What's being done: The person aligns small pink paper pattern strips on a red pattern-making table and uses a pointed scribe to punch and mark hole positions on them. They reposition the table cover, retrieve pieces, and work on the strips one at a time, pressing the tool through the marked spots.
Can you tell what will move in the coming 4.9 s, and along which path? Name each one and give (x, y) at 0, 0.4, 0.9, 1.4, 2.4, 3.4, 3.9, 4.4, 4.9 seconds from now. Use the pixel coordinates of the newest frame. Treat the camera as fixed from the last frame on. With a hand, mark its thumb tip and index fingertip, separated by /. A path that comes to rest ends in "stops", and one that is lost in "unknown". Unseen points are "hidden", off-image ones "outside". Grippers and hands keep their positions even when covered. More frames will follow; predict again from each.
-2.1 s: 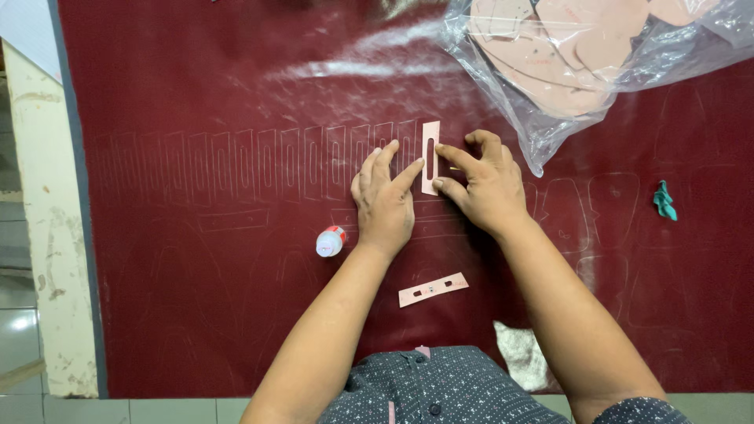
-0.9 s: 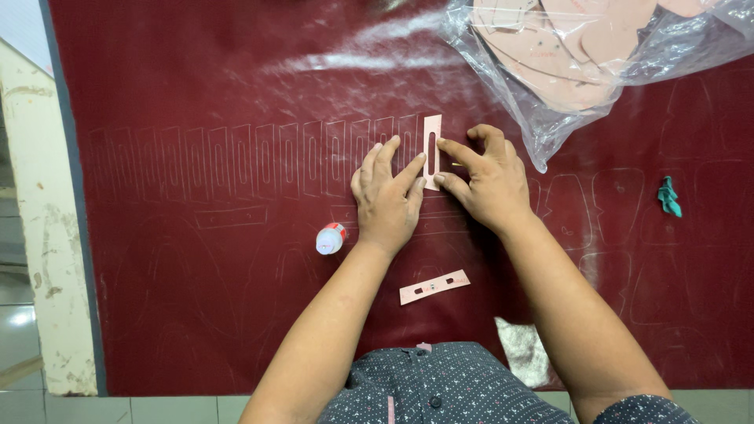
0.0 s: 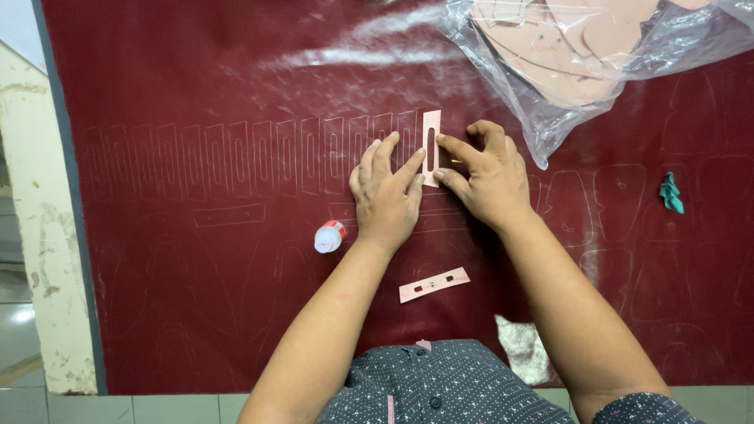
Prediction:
thin brass scribe: (455, 161) (460, 141) (469, 111) hidden hidden (444, 173) (459, 152) (451, 131) hidden
left hand: (420, 181)/(423, 154) (423, 180)/(424, 150) (446, 181)/(428, 151) (447, 186)/(433, 153) (421, 180)/(432, 169) (435, 183)/(430, 142) (436, 185)/(421, 128) stops
right hand: (438, 177)/(443, 142) (439, 178)/(443, 140) (450, 121)/(451, 117) (432, 133)/(439, 127) (451, 147)/(457, 141) (443, 176)/(445, 169) (449, 153)/(455, 148) (450, 136)/(453, 128) (463, 141)/(466, 141)

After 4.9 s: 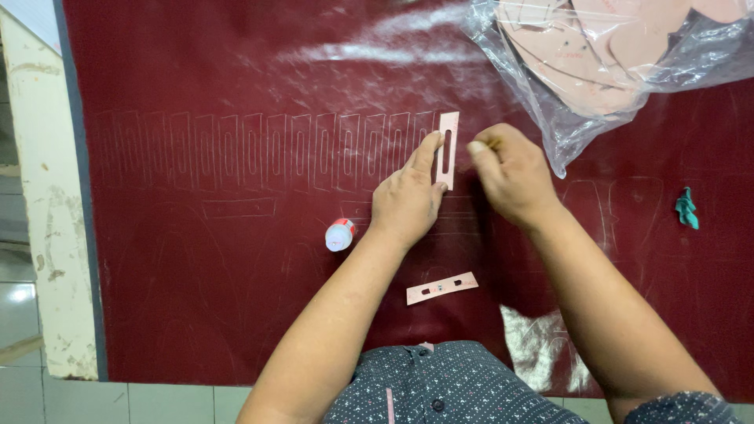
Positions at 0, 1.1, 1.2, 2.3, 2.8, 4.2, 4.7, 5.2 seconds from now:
pink pattern strip with long slot: (447, 151) (465, 149) (464, 149) (465, 151) (464, 151) (466, 144) (469, 150) (470, 152)
left hand: (445, 186)/(435, 130) (453, 182)/(460, 128) (453, 181)/(461, 129) (452, 181)/(461, 146) (456, 184)/(462, 156) (463, 191)/(461, 171) (462, 184)/(464, 170) (451, 181)/(463, 164)
right hand: (476, 145)/(479, 144) (476, 186)/(477, 151) (475, 186)/(476, 151) (479, 185)/(474, 154) (481, 182)/(473, 154) (477, 127)/(480, 124) (471, 115)/(474, 108) (487, 108)/(492, 104)

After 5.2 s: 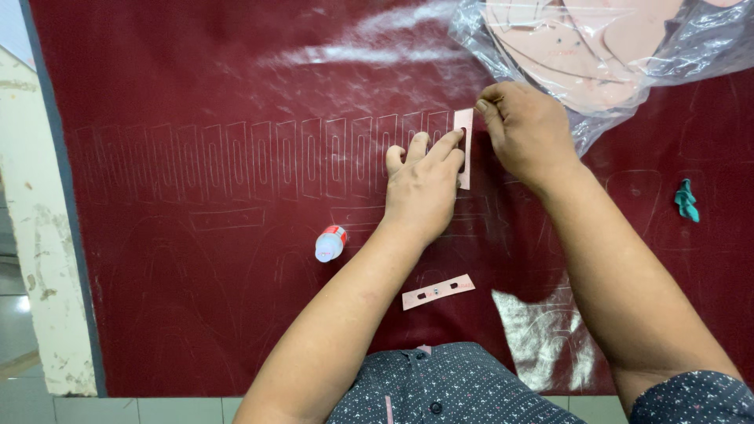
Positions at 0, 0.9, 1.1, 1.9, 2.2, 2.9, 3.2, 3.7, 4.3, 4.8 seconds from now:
thin brass scribe: hidden (486, 190) (480, 191) (485, 150) (480, 166) (506, 134) (566, 89) (520, 157) (538, 279) hidden
clear plastic bag of pink patterns: (580, 52) (580, 52) (580, 52) (580, 52) (580, 52) (580, 52) (589, 54) (639, 40) stops
left hand: (446, 179)/(458, 161) (445, 184)/(454, 170) (445, 198)/(454, 169) (457, 189)/(452, 124) (458, 189)/(452, 123) (455, 190)/(448, 124) (450, 191)/(453, 139) (445, 191)/(444, 135) (409, 288)/(417, 256) (365, 293)/(351, 257)
right hand: (480, 103)/(484, 99) (476, 194)/(480, 186) (467, 195)/(468, 186) (478, 150)/(479, 144) (475, 170)/(479, 164) (493, 137)/(491, 140) (551, 93)/(550, 57) (510, 158)/(515, 139) (528, 277)/(540, 255) (556, 290)/(575, 270)

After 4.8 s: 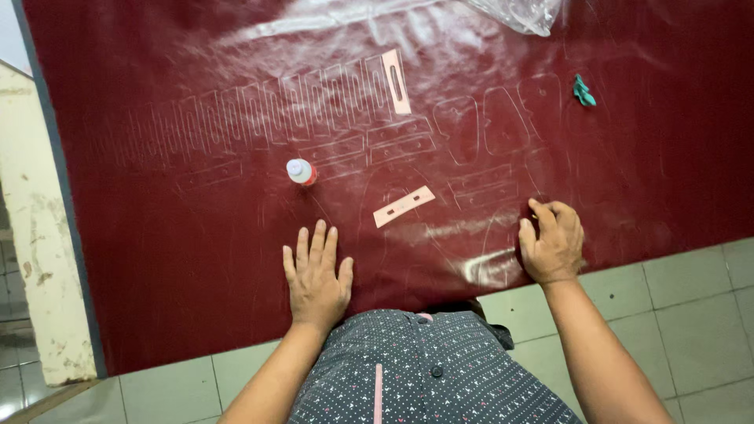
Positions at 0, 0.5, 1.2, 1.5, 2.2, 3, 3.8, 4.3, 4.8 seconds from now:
left hand: (351, 260)/(332, 228) (344, 252)/(325, 216) (337, 265)/(318, 232) (344, 271)/(325, 239) (194, 180)/(156, 163) (176, 153)/(146, 133) (228, 148)/(206, 127) (258, 146)/(250, 128) (279, 138)/(282, 122)
right hand: (516, 208)/(525, 184) (508, 217)/(516, 189) (523, 237)/(522, 212) (531, 238)/(529, 215) (539, 222)/(538, 205) (536, 214)/(543, 203) (539, 220)/(547, 211) (537, 222)/(544, 210) (538, 229)/(543, 216)

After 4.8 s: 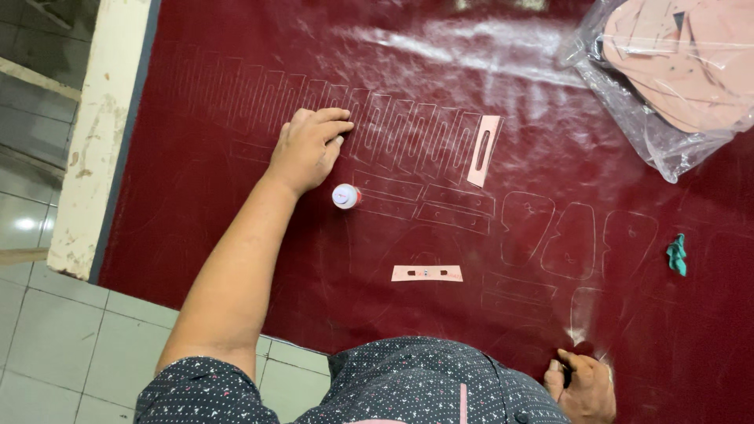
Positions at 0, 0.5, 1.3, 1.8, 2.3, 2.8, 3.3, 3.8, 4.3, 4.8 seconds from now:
pink pattern strip with long slot: (483, 151) (483, 151) (483, 151) (483, 151) (483, 151) (483, 151) (455, 222) (415, 233) stops
pink pattern strip with two holes: (426, 273) (426, 273) (426, 273) (426, 273) (426, 273) (426, 273) (426, 273) (405, 301) (434, 292) (527, 311)
left hand: (344, 137)/(355, 122) (343, 135)/(354, 122) (335, 141)/(349, 127) (356, 142)/(370, 127) (383, 155)/(403, 135) (424, 173)/(440, 152) (434, 269)/(446, 223) (389, 305)/(390, 283) (424, 301)/(425, 278) (434, 311)/(435, 298)
right hand: (548, 348)/(560, 339) (548, 343)/(560, 336) (549, 349)/(560, 340) (547, 352)/(558, 345) (544, 350)/(556, 344) (538, 359)/(551, 350) (540, 356)/(549, 349) (536, 335)/(545, 332) (470, 324)/(470, 307) (508, 331)/(510, 325)

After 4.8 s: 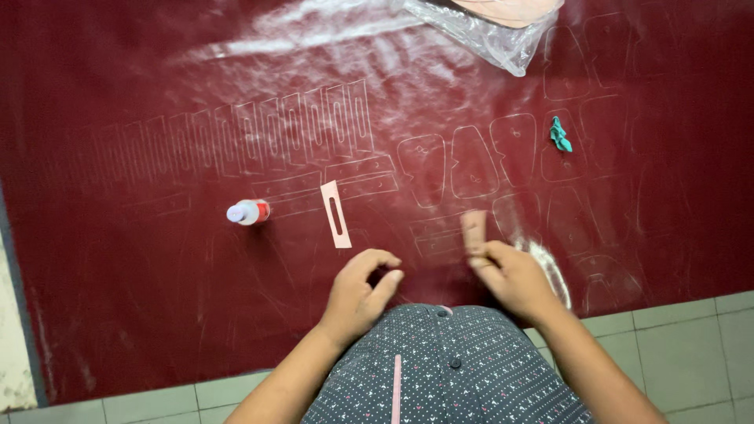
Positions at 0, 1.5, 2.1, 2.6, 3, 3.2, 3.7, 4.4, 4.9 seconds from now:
pink pattern strip with two holes: (474, 239) (529, 233) (511, 271) outside (738, 268) (687, 267) (688, 346) outside outside
large dark red sheet: (365, 174) (365, 174) (365, 174) (365, 174) (411, 150) (392, 143) (394, 163) (413, 173) (426, 166)
left hand: (397, 277)/(394, 265) (314, 285)/(300, 262) (350, 288)/(339, 261) (376, 318)/(367, 288) (364, 341)/(354, 312) (374, 341)/(363, 310) (374, 315)/(369, 279) (427, 304)/(422, 264) (423, 318)/(414, 270)
right hand: (473, 264)/(475, 258) (522, 236)/(533, 241) (508, 284)/(510, 283) outside (691, 244)/(687, 235) (638, 253)/(629, 237) (640, 325)/(635, 325) (701, 375)/(690, 371) (677, 311)/(670, 313)

